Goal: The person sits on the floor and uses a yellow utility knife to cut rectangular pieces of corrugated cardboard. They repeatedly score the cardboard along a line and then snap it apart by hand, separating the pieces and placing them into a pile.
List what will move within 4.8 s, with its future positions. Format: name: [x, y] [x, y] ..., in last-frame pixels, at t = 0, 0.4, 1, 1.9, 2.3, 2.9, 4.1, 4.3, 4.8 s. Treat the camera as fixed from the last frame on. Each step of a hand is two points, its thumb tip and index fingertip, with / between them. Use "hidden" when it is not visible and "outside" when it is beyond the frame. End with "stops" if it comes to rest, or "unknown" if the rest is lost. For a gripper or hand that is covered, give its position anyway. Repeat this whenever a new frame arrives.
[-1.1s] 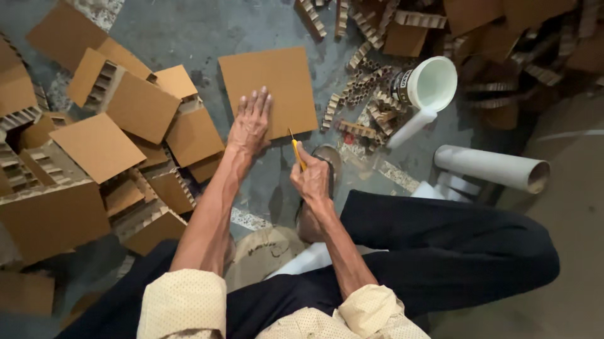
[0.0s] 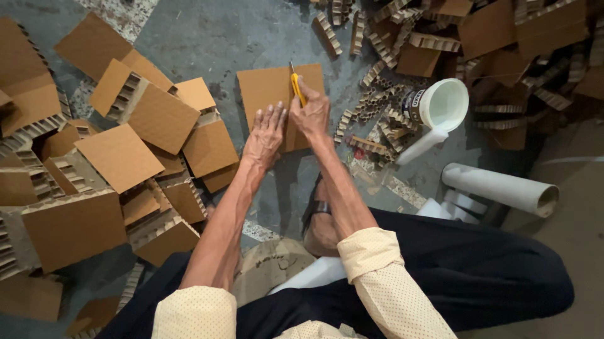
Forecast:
yellow utility knife: [297, 87] [301, 99] [308, 159] [297, 220] stops
rectangular honeycomb cardboard piece: [285, 135] [285, 135] [285, 135] [285, 135] [285, 135] [290, 133] [317, 174] [323, 186] [320, 172]
left hand: [275, 152]/[283, 110] [276, 143]/[283, 112] [277, 143]/[282, 107] [279, 158]/[282, 111] [280, 151]/[283, 108] [280, 158]/[282, 112] [329, 138]/[314, 136] [334, 133]/[319, 134] [323, 164]/[329, 146]
right hand: [298, 96]/[301, 76] [301, 108]/[301, 92] [302, 170]/[307, 150] [303, 141]/[303, 113] [300, 148]/[305, 130] [318, 123]/[334, 110] [360, 140]/[360, 128] [329, 160]/[339, 138] [354, 117]/[336, 121]

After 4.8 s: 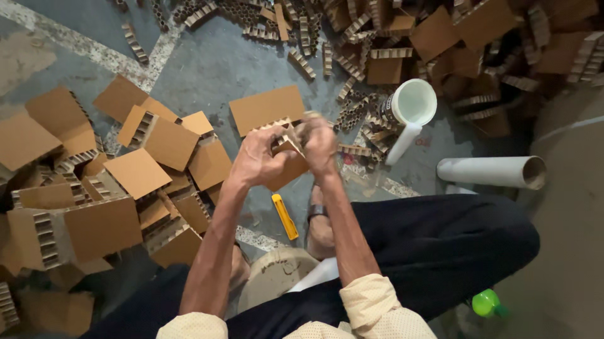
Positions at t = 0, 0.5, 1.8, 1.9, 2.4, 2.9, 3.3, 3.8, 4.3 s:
rectangular honeycomb cardboard piece: [286, 160] [220, 171] [281, 183] [281, 183] [281, 183] [281, 183] [281, 183] [278, 167] [155, 146]
rectangular honeycomb cardboard piece: [267, 107] [267, 107] [274, 117] [278, 125] [268, 136] [220, 127] [25, 219] hidden hidden
left hand: [286, 151]/[290, 137] [226, 165]/[234, 141] [274, 114]/[255, 89] [278, 120]/[273, 106] [278, 120]/[269, 115] [223, 138]/[221, 102] [84, 193]/[57, 163] [147, 193]/[141, 143] [140, 175]/[129, 143]
right hand: [319, 119]/[306, 126] [315, 96]/[311, 90] [304, 95]/[308, 87] [309, 95]/[306, 88] [282, 128]/[283, 105] [318, 127]/[320, 133] [322, 118]/[325, 120] [301, 171]/[305, 154] [287, 140]/[310, 112]

